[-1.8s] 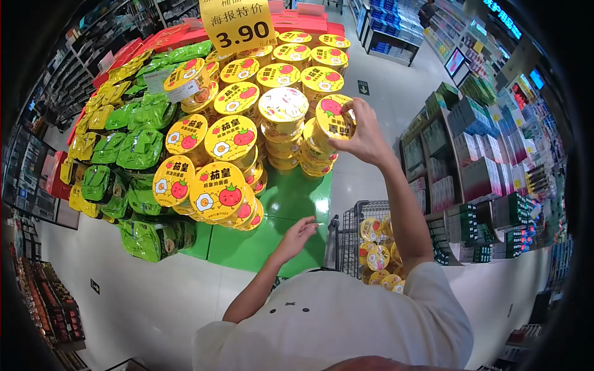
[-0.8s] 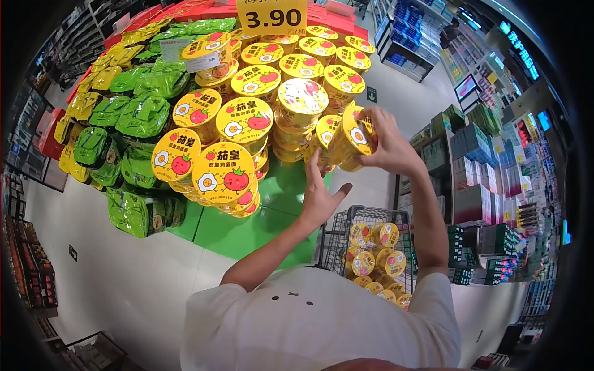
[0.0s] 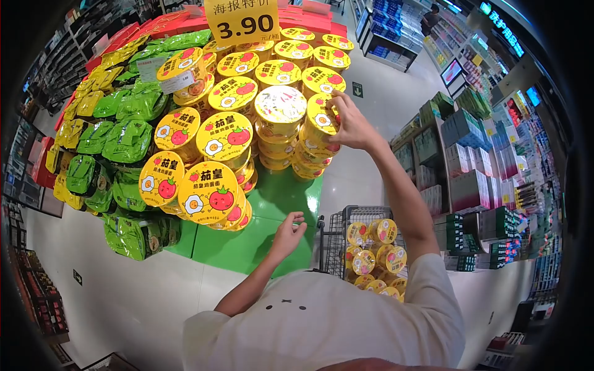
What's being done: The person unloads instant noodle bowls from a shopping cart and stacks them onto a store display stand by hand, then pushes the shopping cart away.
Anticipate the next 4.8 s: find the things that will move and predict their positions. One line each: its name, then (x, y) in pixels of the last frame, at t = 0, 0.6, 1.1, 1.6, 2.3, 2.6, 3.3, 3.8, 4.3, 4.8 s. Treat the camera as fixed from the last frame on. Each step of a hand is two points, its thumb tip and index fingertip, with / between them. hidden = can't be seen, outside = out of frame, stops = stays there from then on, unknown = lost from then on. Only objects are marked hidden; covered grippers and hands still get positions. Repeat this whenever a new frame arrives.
yellow instant noodle bowl: hidden (394, 296) (399, 304) (400, 277) (299, 225) (281, 199) (272, 188) stops
left hand: (304, 225)/(300, 214) (305, 240)/(303, 233) (323, 251)/(325, 246) (332, 255)/(332, 249) (294, 234)/(284, 220) (275, 211)/(265, 208) (281, 230)/(283, 230) (279, 241)/(284, 236) (276, 244)/(281, 242) (284, 244)/(287, 245)
right hand: (328, 138)/(329, 105) (370, 221)/(371, 223) (373, 299)/(398, 291) (380, 284)/(407, 274) (300, 253)/(307, 215) (278, 218)/(289, 194) (268, 201)/(277, 181) (235, 162)/(225, 140) (260, 174)/(253, 154) (376, 290)/(389, 284)

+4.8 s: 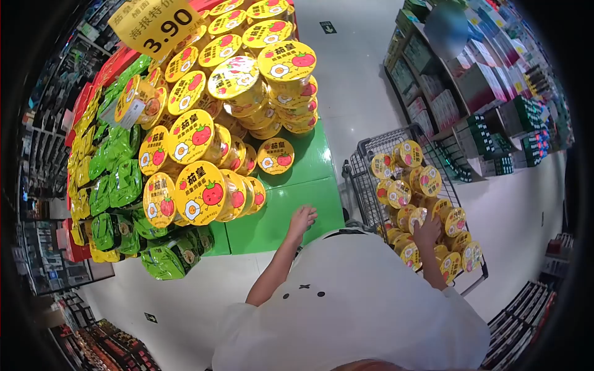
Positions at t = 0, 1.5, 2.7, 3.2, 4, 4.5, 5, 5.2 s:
yellow instant noodle bowl: (420, 222) (374, 194) (269, 153) (260, 151) stops
left hand: (308, 206)/(312, 205) (372, 220)/(360, 180) (287, 175)/(278, 173) (247, 235)/(253, 234) (210, 215)/(187, 205) (204, 211)/(185, 202) (221, 216)/(202, 207) (235, 221)/(221, 211)
right hand: (419, 222)/(430, 212) (387, 199)/(396, 185) (288, 137)/(286, 129) (296, 148)/(295, 151) (306, 145)/(300, 145) (323, 150)/(318, 149) (325, 156)/(318, 154) (309, 162)/(301, 159)

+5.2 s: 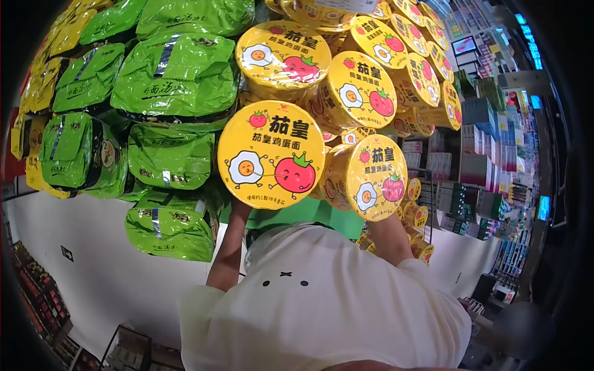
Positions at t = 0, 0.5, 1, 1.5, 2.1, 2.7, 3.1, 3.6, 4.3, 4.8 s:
yellow instant noodle bowl: (364, 140) (364, 140) (364, 140) (364, 140) (360, 139) (354, 137) stops
yellow instant noodle bowl: hidden hidden hidden hidden (420, 216) (420, 216) (420, 216) (419, 215) (416, 199) (400, 158)
left hand: (260, 188)/(249, 170) (269, 183)/(255, 164) (258, 185)/(235, 170) (337, 187)/(319, 168) (351, 161)/(344, 146) (354, 161)/(338, 144) (353, 203)/(344, 199) (362, 210)/(356, 206) (411, 214)/(398, 186) (395, 165)/(383, 152)
right hand: (384, 170)/(374, 162) (325, 178)/(316, 170) (317, 187)/(312, 181) (354, 196)/(349, 192) (354, 160)/(352, 148) (357, 159)/(352, 149) (415, 210)/(418, 204) (411, 217)/(425, 216) (409, 215)/(430, 203) (398, 188)/(427, 160)

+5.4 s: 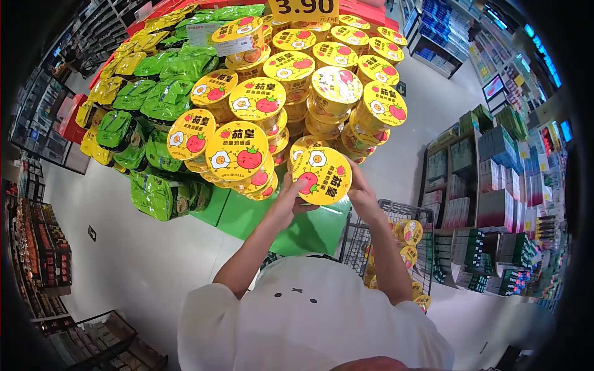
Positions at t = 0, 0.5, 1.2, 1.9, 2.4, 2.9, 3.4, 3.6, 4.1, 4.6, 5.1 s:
yellow instant noodle bowl: (321, 175) (318, 145) stops
yellow instant noodle bowl: (392, 291) (392, 291) (392, 291) (391, 289) (390, 251) (331, 136) (315, 122) (315, 129) stops
yellow instant noodle bowl: hidden hidden hidden (417, 305) (417, 305) (417, 305) (417, 305) (417, 305) (420, 304) (417, 270) (306, 206)
left hand: (304, 179)/(302, 172) (313, 168)/(293, 158) (299, 176)/(291, 169) (335, 221)/(334, 224) (338, 232)/(338, 224) (294, 172)/(290, 152) (293, 160)/(286, 145) (282, 168)/(288, 159) (327, 234)/(323, 232) (344, 238)/(342, 231) (305, 214)/(296, 203)
right hand: (345, 194)/(341, 158) (338, 145)/(331, 142) (354, 168)/(351, 166) (381, 285)/(397, 294) (375, 260)/(402, 253) (319, 160)/(348, 134) (296, 147)/(331, 121) (323, 181)/(351, 165) (413, 300)/(429, 305) (409, 272)/(428, 271) (301, 224)/(319, 205)

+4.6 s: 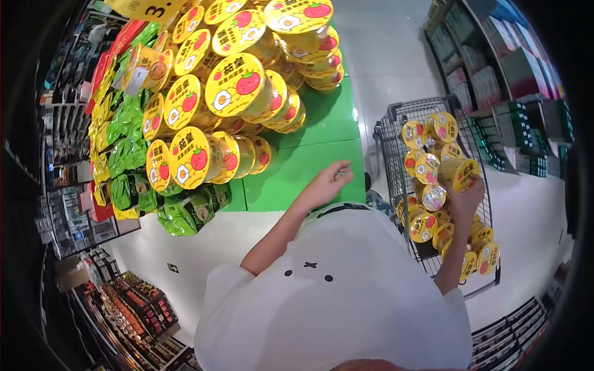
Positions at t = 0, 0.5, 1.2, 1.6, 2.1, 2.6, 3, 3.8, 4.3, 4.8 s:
yellow instant noodle bowl: (460, 175) (306, 154) (327, 112) (330, 118) stops
yellow instant noodle bowl: (463, 266) (463, 266) (463, 266) (463, 266) (463, 263) (410, 170) (318, 104) (326, 107) stops
yellow instant noodle bowl: (487, 258) (487, 258) (487, 258) (487, 258) (487, 258) (487, 258) (487, 258) (487, 258) (487, 250) (464, 201)
left hand: (349, 174)/(349, 165) (303, 165)/(295, 156) (311, 165)/(316, 162) (310, 173)/(319, 174) (335, 159)/(340, 159) (321, 145)/(323, 144) (317, 127)/(318, 120) (309, 145)/(314, 144) (335, 154)/(340, 155) (321, 173)/(328, 172)
right hand: (449, 182)/(472, 176) (306, 176)/(313, 149) (320, 132)/(339, 113) (387, 163)/(400, 154) (456, 256)/(468, 270) (394, 188)/(421, 165) (316, 127)/(324, 94) (427, 166)/(434, 163) (481, 247)/(498, 254) (456, 205)/(482, 194)

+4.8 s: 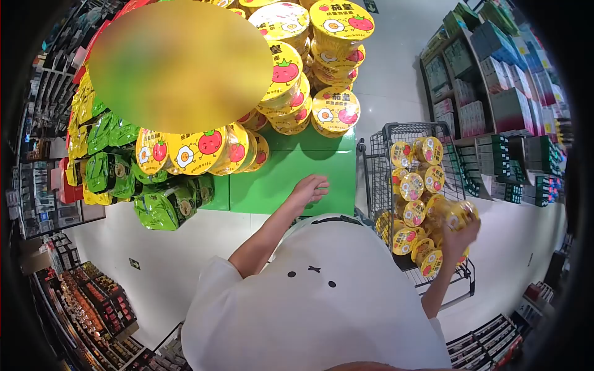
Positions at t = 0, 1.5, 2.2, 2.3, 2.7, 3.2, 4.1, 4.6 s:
yellow instant noodle bowl: (453, 216) (336, 100) stops
yellow instant noodle bowl: (432, 263) (433, 259) (404, 180) (396, 175) (375, 143) (344, 72) stops
wire shopping cart: (420, 202) (420, 202) (420, 202) (420, 202) (420, 202) (420, 202) (417, 203) (419, 223)
left hand: (320, 178)/(326, 179) (330, 172)/(332, 173) (390, 185)/(385, 153) (384, 182)/(375, 145) (346, 158)/(339, 119) (330, 155)/(342, 151) (336, 199)/(339, 198) (316, 227)/(321, 226)
right hand: (446, 219)/(469, 210) (420, 261)/(437, 264) (393, 204)/(423, 179) (384, 201)/(417, 170) (357, 186)/(394, 137) (336, 102)/(362, 68) (406, 212)/(410, 210) (380, 296)/(388, 293)

